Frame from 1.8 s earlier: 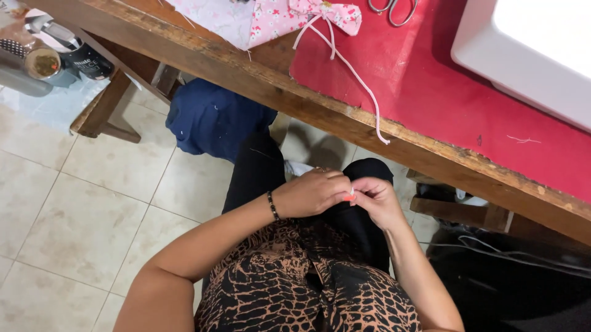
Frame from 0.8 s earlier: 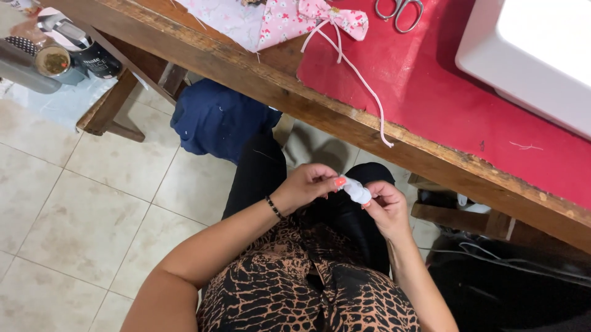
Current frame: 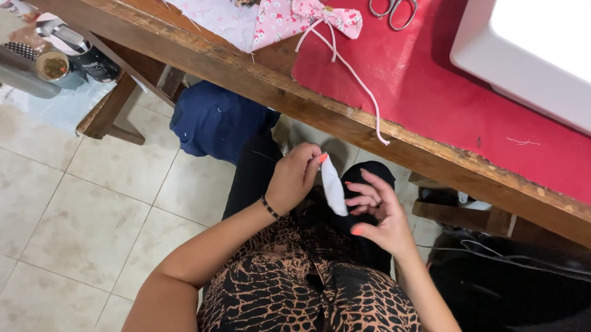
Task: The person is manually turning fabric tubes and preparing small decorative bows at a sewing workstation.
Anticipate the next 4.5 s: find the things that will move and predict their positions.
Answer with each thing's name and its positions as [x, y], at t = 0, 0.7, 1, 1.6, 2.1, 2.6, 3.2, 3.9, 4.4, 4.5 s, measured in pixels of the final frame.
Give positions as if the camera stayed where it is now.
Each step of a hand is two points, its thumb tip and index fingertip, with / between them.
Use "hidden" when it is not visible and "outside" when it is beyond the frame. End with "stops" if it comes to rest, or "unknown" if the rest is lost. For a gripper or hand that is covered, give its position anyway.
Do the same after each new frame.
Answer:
short white fabric tube: [332, 186] [343, 176] [342, 178] [346, 180] [342, 181] [330, 176] [333, 170] [348, 188] [309, 174] [349, 202]
left hand: [322, 156]/[320, 159] [318, 158]/[313, 157] [321, 159]/[318, 158] [348, 187]/[337, 197] [345, 193]/[330, 196] [343, 199]/[336, 196] [344, 192]/[332, 197] [344, 191]/[336, 194] [353, 192]/[350, 196] [355, 195]/[354, 198]
right hand: [352, 230]/[366, 176] [375, 189]/[372, 186] [372, 185]/[365, 192] [354, 193]/[354, 194] [357, 193]/[357, 197] [356, 187]/[354, 188] [349, 195]/[351, 192] [353, 195]/[349, 191] [355, 197]/[351, 192] [356, 201]/[353, 195]

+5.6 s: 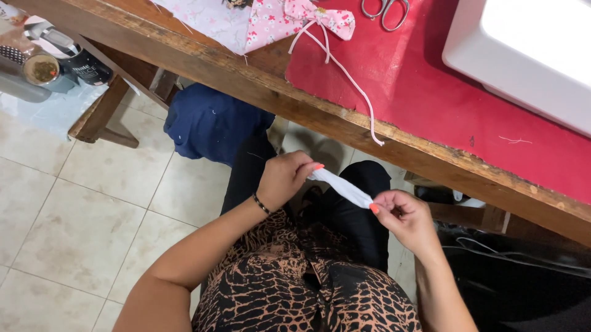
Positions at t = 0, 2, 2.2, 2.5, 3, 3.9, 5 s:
short white fabric tube: [342, 187] [275, 197] [277, 194] [284, 201] [303, 203] [332, 208] [307, 171]
metal scissors: hidden hidden hidden [369, 215] [338, 215] hidden [337, 207]
left hand: [320, 166]/[312, 166] [275, 216]/[276, 193] [269, 205]/[269, 195] [286, 195]/[288, 195] [309, 211]/[316, 197] [340, 221]/[334, 199] [340, 189]/[340, 163]

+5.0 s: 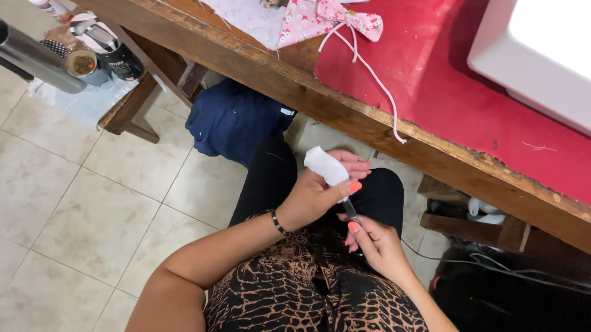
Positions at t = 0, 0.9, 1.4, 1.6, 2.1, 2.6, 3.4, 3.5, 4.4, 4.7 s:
short white fabric tube: [327, 167] [309, 155] [326, 173] [315, 170] [350, 182] [366, 183] [358, 183] [357, 187] [380, 212] [379, 216]
metal scissors: [350, 209] [375, 209] [400, 196] [394, 184] [422, 86] stops
left hand: [358, 186]/[360, 162] [327, 148]/[345, 152] [348, 183]/[347, 170] [336, 189]/[347, 187] [341, 197]/[334, 192] [358, 193]/[351, 181] [353, 188]/[343, 194] [353, 189]/[342, 196] [363, 205]/[363, 203] [365, 204]/[363, 200]
right hand: [352, 228]/[341, 226] [355, 228]/[357, 222] [361, 200]/[365, 197] [389, 197]/[396, 174] [407, 158]/[403, 137] [378, 194]/[380, 186] [368, 186]/[368, 189] [364, 190]/[364, 188] [395, 234]/[397, 231] [394, 238]/[396, 232]

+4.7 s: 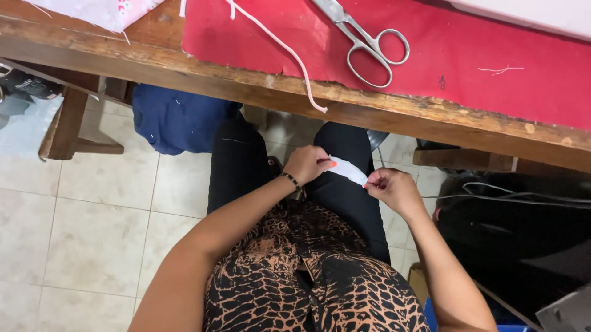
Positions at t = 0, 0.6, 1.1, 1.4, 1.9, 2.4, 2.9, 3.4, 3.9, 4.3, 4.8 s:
short white fabric tube: [348, 171] [339, 164] [340, 172] [340, 174] [341, 170] [343, 168] [306, 149] [299, 145] [291, 150] [293, 152] [297, 160]
left hand: [332, 162]/[330, 159] [318, 150]/[313, 153] [322, 158]/[315, 159] [321, 161]/[314, 161] [324, 164]/[318, 164] [319, 154]/[314, 154] [276, 150]/[279, 146] [245, 145]/[252, 150] [286, 148]/[289, 148] [285, 147]/[278, 161] [287, 150]/[279, 166]
right hand: [366, 190]/[368, 182] [390, 193]/[392, 190] [365, 185]/[365, 181] [364, 187]/[363, 185] [360, 177]/[360, 173] [367, 184]/[370, 182] [386, 187]/[392, 180] [327, 153]/[339, 128] [310, 151]/[305, 117] [311, 153]/[309, 152] [306, 157]/[307, 154]

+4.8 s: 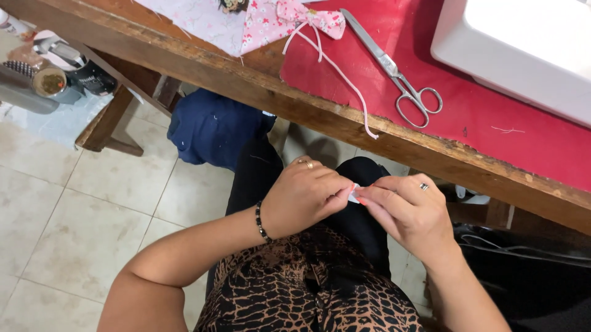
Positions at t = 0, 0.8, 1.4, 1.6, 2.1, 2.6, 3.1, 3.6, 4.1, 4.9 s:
short white fabric tube: [354, 194] [357, 180] [351, 196] [355, 194] [359, 201] [362, 200] [365, 189] [369, 172] [359, 197] [363, 203]
left hand: [346, 183]/[335, 196] [356, 187]/[361, 180] [344, 189]/[355, 185] [344, 190]/[356, 188] [354, 194]/[363, 195] [367, 195]/[374, 193] [349, 187]/[349, 191] [324, 168]/[326, 167] [339, 181]/[342, 178] [364, 200]/[366, 202]
right hand: [364, 193]/[364, 189] [376, 183]/[378, 187] [376, 200]/[374, 203] [382, 199]/[382, 196] [381, 196]/[381, 203] [378, 195]/[381, 196] [397, 192]/[398, 194] [432, 187]/[434, 191] [410, 206]/[409, 205] [394, 212]/[392, 213]

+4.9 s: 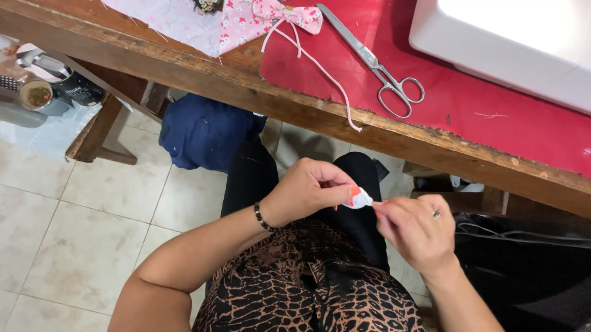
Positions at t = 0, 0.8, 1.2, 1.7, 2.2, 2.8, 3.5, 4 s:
short white fabric tube: [358, 198] [363, 199] [361, 198] [306, 191] [290, 188] [273, 184] [273, 184] [290, 181]
left hand: [353, 193]/[355, 195] [356, 198]/[354, 199] [355, 194]/[349, 199] [370, 197]/[370, 197] [323, 211]/[329, 198] [234, 207]/[223, 184] [203, 198]/[196, 189] [196, 218]/[198, 208]
right hand: [384, 203]/[381, 205] [369, 199]/[374, 200] [364, 207]/[368, 205] [373, 201]/[372, 199] [361, 215]/[362, 211] [313, 192]/[310, 189] [280, 184]/[279, 176] [283, 183]/[288, 175]

